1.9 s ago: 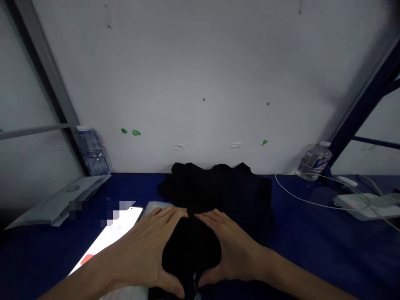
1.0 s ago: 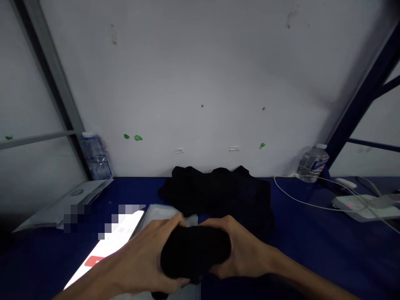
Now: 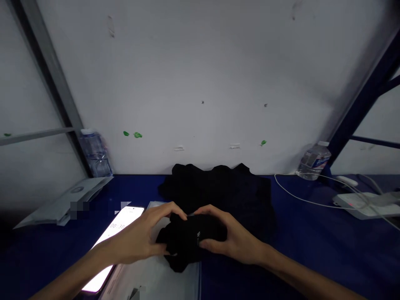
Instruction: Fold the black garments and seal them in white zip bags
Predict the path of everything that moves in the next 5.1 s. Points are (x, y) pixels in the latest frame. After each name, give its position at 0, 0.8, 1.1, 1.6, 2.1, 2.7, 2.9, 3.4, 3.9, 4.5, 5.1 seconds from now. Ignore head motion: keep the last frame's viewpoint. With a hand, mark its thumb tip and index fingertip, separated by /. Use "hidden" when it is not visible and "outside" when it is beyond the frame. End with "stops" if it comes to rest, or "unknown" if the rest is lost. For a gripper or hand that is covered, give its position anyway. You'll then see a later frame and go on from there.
black garment: (191, 238) (192, 236) (190, 237) (193, 239) (195, 234) (194, 244) (194, 247) (195, 248) (189, 237) stops
left hand: (174, 248)/(185, 222) (171, 240)/(183, 226) (170, 240)/(182, 220) (169, 223)/(171, 235) (173, 241)/(179, 231) (181, 267)/(184, 231) (179, 274)/(185, 238) (177, 270)/(184, 238) (176, 253)/(186, 223) (178, 256)/(186, 225) (182, 262)/(176, 233)
right hand: (202, 249)/(195, 219) (203, 245)/(200, 221) (203, 246)/(201, 219) (204, 249)/(198, 225) (204, 237)/(201, 225) (203, 259)/(202, 233) (206, 278)/(199, 229) (210, 273)/(203, 234) (202, 255)/(195, 219) (201, 254)/(195, 220) (199, 262)/(194, 222)

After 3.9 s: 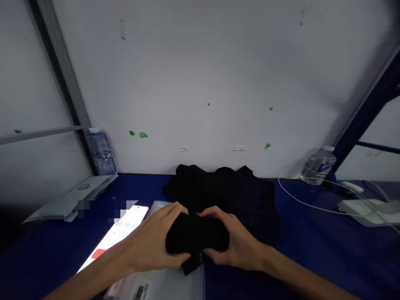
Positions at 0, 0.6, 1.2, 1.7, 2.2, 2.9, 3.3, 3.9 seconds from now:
black garment: (196, 237) (196, 237) (196, 237) (196, 238) (196, 236) (195, 238) (195, 232) (219, 198)
left hand: (183, 253)/(193, 223) (185, 255)/(193, 225) (189, 261)/(183, 232) (189, 263)/(189, 228) (183, 247)/(190, 219) (180, 245)/(186, 225) (181, 238)/(180, 209) (182, 279)/(215, 268)
right hand: (208, 255)/(202, 219) (207, 254)/(201, 220) (206, 262)/(201, 223) (207, 260)/(198, 217) (207, 254)/(199, 217) (207, 253)/(200, 219) (209, 240)/(205, 215) (222, 204)/(226, 191)

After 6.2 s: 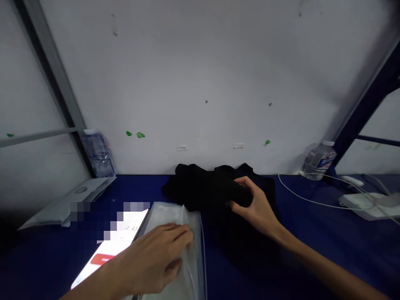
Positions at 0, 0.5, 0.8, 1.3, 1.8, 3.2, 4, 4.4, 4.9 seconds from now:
black garment: (229, 193) (227, 195) (228, 195) (222, 222) (212, 226) (212, 236) (207, 241) (205, 240) (202, 239)
white zip bag: (168, 257) (168, 258) (168, 259) (170, 259) (171, 265) (169, 268) (165, 267) (174, 259) (177, 264)
left hand: (174, 260)/(187, 256) (177, 271)/(186, 269) (183, 253)/(185, 261) (180, 231)/(183, 242) (177, 228)/(184, 239) (173, 238)/(187, 255) (175, 227)/(188, 240) (177, 240)/(195, 251) (179, 224)/(187, 231)
right hand: (229, 200)/(232, 187) (228, 202)/(232, 189) (231, 202)/(233, 188) (234, 229)/(220, 204) (223, 216)/(216, 203) (214, 234)/(217, 217) (232, 246)/(208, 249) (209, 245)/(215, 223) (225, 249)/(205, 245)

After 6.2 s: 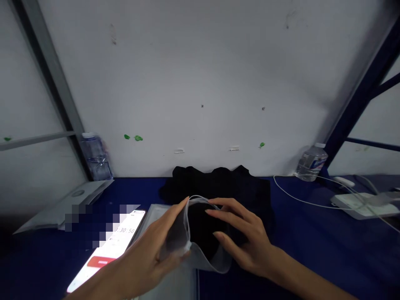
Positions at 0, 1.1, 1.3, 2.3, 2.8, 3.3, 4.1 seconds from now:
black garment: (204, 232) (199, 233) (198, 233) (196, 230) (194, 232) (193, 228) (196, 236)
white zip bag: (194, 238) (192, 241) (190, 240) (184, 238) (183, 240) (181, 240) (195, 248)
left hand: (185, 251)/(186, 200) (168, 225)/(183, 199) (168, 222)/(185, 200) (170, 226)/(175, 212) (169, 211)/(168, 212) (154, 204)/(151, 203) (176, 254)/(173, 239)
right hand: (217, 233)/(208, 212) (223, 212)/(222, 203) (218, 213)/(217, 204) (211, 211)/(212, 205) (211, 264)/(204, 216) (220, 226)/(218, 230) (217, 235)/(218, 231)

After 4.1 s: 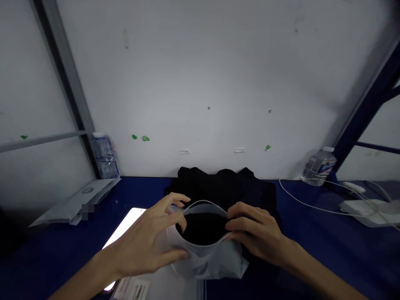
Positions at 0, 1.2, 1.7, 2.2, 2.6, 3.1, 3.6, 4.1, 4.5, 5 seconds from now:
black garment: (205, 235) (206, 237) (206, 236) (205, 230) (206, 238) (208, 239) (209, 236) (209, 234) (208, 229) (211, 226)
left hand: (185, 252)/(182, 237) (187, 248)/(185, 231) (178, 230)/(181, 239) (181, 227)/(184, 226) (183, 243)/(183, 246) (184, 246)/(184, 245) (187, 243)/(186, 243) (185, 222)/(180, 209) (182, 220)/(173, 216) (178, 214)/(171, 215)
right hand: (227, 234)/(227, 230) (222, 250)/(228, 236) (243, 243)/(235, 247) (227, 236)/(228, 229) (228, 239)/(232, 243) (229, 248)/(232, 234) (228, 239)/(236, 242) (219, 265)/(224, 223) (206, 241)/(213, 221) (210, 234)/(212, 216)

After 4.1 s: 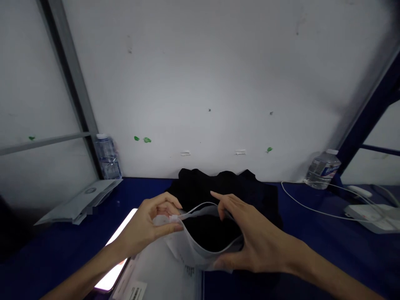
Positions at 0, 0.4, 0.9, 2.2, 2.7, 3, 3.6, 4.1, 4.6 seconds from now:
black garment: (208, 237) (207, 232) (209, 228) (213, 240) (213, 239) (214, 241) (214, 247) (214, 238) (216, 237)
white zip bag: (202, 243) (206, 242) (207, 244) (209, 246) (209, 246) (209, 246) (207, 250) (208, 245) (211, 244)
left hand: (184, 224)/(180, 210) (181, 221)/(173, 217) (178, 216)/(171, 217) (180, 222)/(172, 225) (179, 219)/(171, 224) (179, 218)/(175, 222) (180, 219)/(177, 227) (176, 214)/(173, 224) (177, 211)/(174, 220)
right hand: (217, 268)/(223, 225) (205, 244)/(212, 224) (209, 236)/(211, 218) (216, 206)/(208, 213) (211, 208)/(206, 210) (204, 216)/(199, 211) (198, 218)/(198, 218) (210, 208)/(202, 208) (230, 207)/(221, 215)

